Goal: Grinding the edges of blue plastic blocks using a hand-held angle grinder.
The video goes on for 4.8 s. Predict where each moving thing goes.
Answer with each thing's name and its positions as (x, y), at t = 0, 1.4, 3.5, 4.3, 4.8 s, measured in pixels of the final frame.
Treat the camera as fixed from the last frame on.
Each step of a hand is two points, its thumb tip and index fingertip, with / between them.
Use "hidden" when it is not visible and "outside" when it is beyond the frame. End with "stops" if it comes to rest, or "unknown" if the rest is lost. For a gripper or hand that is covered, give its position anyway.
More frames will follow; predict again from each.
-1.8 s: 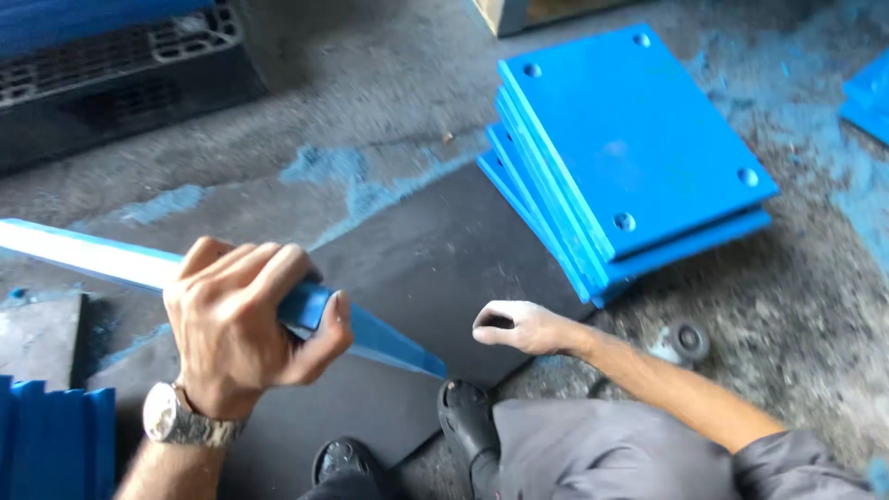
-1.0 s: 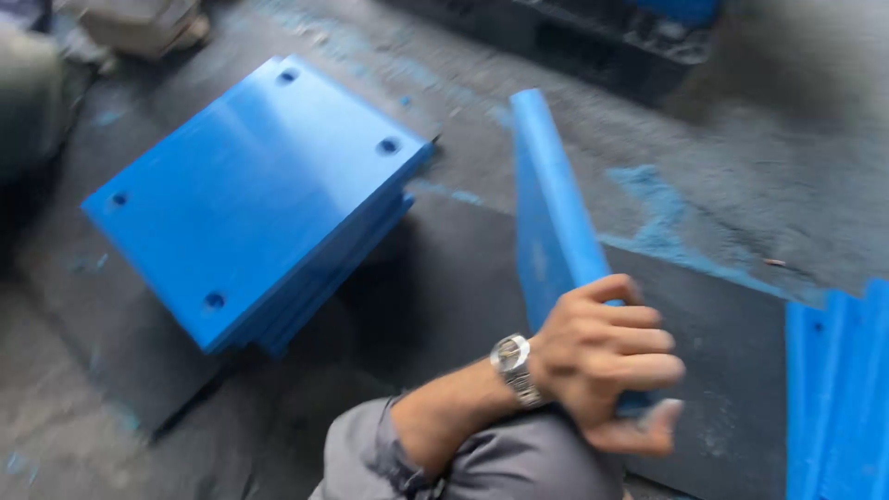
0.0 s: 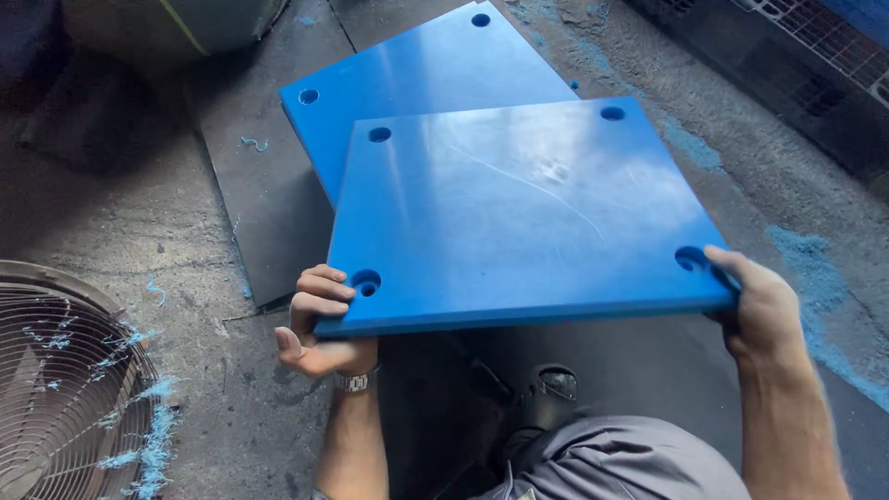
blue plastic plate with corner holes: (517, 215) (726, 276) stops
blue plastic plate with corner holes: hidden outside outside (870, 444) outside
left hand: (278, 331)/(337, 312) (874, 480)/(836, 432) (662, 262)/(686, 274) outside (830, 441)/(864, 406)
right hand: (719, 249)/(707, 264) outside outside outside outside

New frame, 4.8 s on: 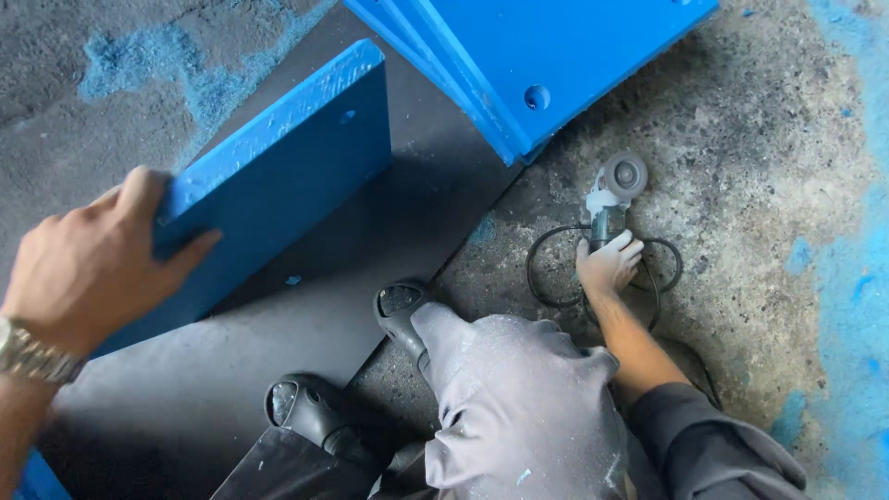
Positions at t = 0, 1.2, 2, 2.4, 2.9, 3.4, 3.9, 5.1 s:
blue plastic plate with corner holes: (243, 201) (201, 248) (203, 255) (201, 252) (201, 255) (196, 259) (206, 249) (203, 256)
corded angle grinder: (608, 225) (672, 100) (470, 171) (463, 174) (451, 170) (412, 204) (329, 266) (453, 188)
left hand: (204, 245)/(146, 212) (179, 291)/(111, 289) (186, 301)/(125, 291) (191, 299)/(126, 292) (194, 303)/(127, 288) (191, 305)/(123, 290) (196, 304)/(129, 284) (195, 301)/(136, 294)
right hand: (582, 243)/(629, 234) (660, 152)/(615, 148) (490, 190)/(488, 167) (479, 196)/(480, 170) (466, 191)/(469, 161) (434, 226)/(439, 193) (382, 280)/(387, 237) (476, 196)/(467, 163)

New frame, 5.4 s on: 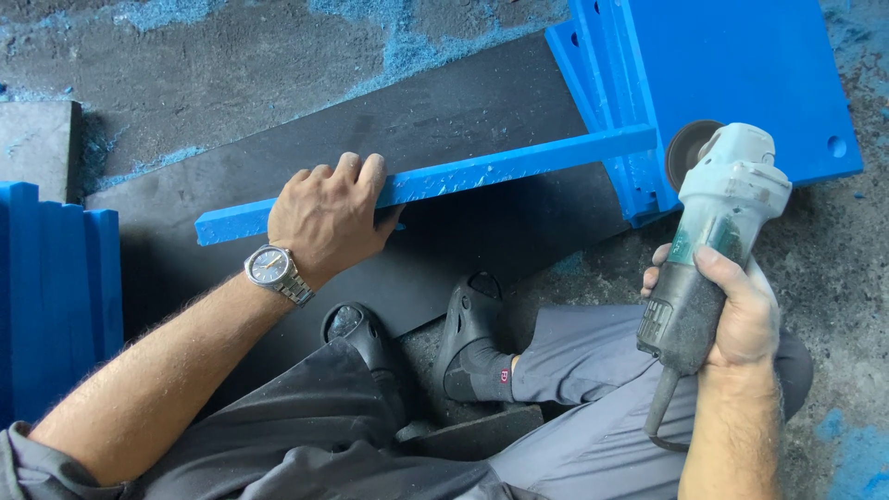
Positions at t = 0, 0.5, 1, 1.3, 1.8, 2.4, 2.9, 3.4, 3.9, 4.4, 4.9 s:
blue plastic plate with corner holes: (428, 183) (433, 180) (434, 192) (452, 178) (426, 166) (419, 163) (417, 162) (417, 163) (420, 171) (405, 172) (419, 174)
corded angle grinder: (713, 243) (597, 257) (626, 254) (499, 272) (525, 256) (529, 250) (490, 238) (339, 277) (389, 277) (443, 263) (348, 282)
left hand: (399, 211)/(366, 184) (396, 214)/(365, 180) (385, 224)/(360, 184) (369, 217)/(332, 185) (287, 206)/(223, 181) (289, 210)/(236, 183) (286, 211)/(238, 187) (285, 215)/(230, 187) stops
right hand: (705, 255)/(686, 230) (591, 267)/(582, 241) (615, 256)/(604, 237) (494, 292)/(495, 264) (515, 261)/(512, 235) (515, 254)/(515, 234) (474, 252)/(475, 232) (317, 297)/(339, 261) (375, 294)/(387, 263) (430, 280)/(429, 258) (320, 308)/(340, 275)

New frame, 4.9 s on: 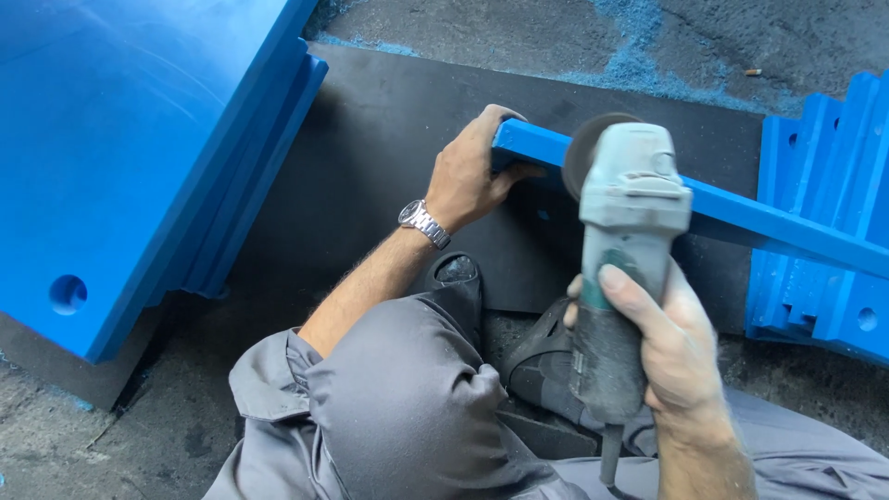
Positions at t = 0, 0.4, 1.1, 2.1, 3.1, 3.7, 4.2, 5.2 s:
blue plastic plate with corner holes: (706, 206) (705, 203) (702, 207) (659, 218) (799, 124) (823, 181) (809, 196) (722, 188)
corded angle grinder: (624, 264) (558, 247) (592, 285) outside outside outside outside outside
left hand: (529, 167)/(515, 121) (527, 161)/(513, 125) (534, 170)/(519, 130) (539, 177)/(539, 140) (875, 78)/(860, 25) outside (709, 175)/(716, 116) (621, 166)/(629, 111)
right hand: (601, 273)/(595, 250) (545, 263)/(550, 238) (593, 291)/(569, 272) outside/(862, 376) outside outside outside outside

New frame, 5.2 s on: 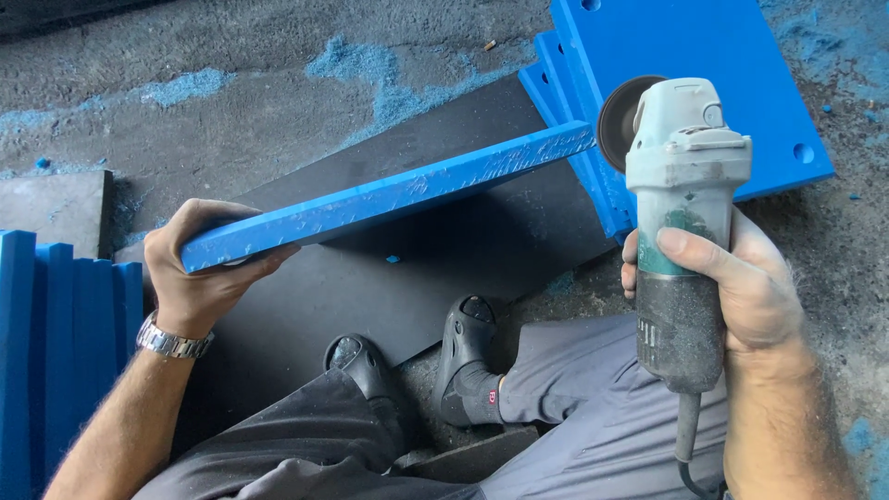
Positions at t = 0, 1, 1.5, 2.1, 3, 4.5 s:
corded angle grinder: (683, 229) (671, 235) (661, 243) (649, 247) (669, 256) (443, 295)
right hand: (670, 234)/(650, 211) (649, 240)/(640, 208) (635, 246)/(621, 221) (632, 247)/(620, 222) (673, 248)/(636, 226) (424, 311)/(434, 272)

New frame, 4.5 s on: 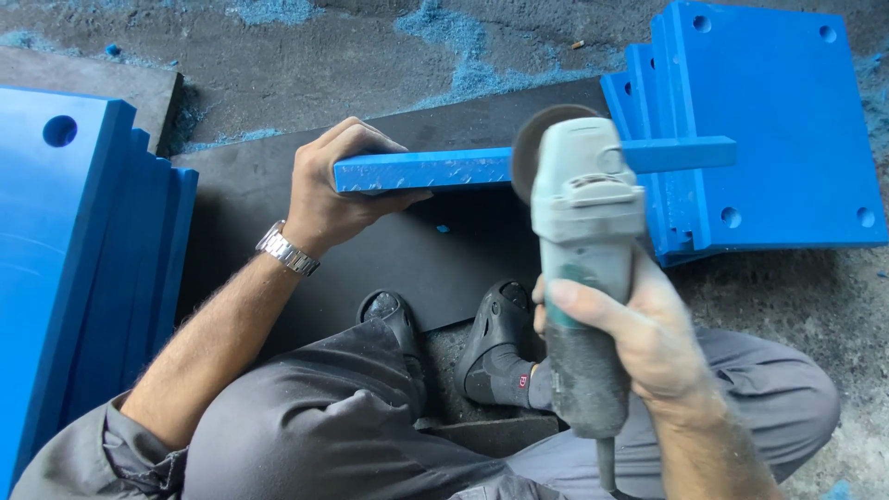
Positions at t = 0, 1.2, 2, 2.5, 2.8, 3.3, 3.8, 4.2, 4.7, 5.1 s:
blue plastic plate with corner holes: (528, 165) (544, 163) (541, 165) (548, 174) (538, 175) (534, 177) (548, 171) (525, 93) (512, 79) (441, 111)
corded angle grinder: (586, 271) (493, 281) (488, 296) (414, 325) (592, 310) (707, 301) (883, 296) (784, 293) (783, 276) (788, 286)
left hand: (423, 194)/(397, 156) (413, 195)/(387, 156) (411, 200)/(383, 157) (409, 204)/(392, 165) (418, 205)/(397, 176) (426, 207)/(408, 177) (441, 198)/(426, 168) (433, 62)/(411, 35) (469, 0)/outside (605, 72)/(571, 45)
right hand: (575, 280)/(571, 248) (472, 291)/(479, 251) (463, 325)/(463, 284) (424, 324)/(406, 295) (609, 305)/(558, 289) (757, 285)/(680, 264) outside/(834, 256) (811, 277)/(756, 272) (795, 272)/(749, 267) (797, 276)/(749, 269)

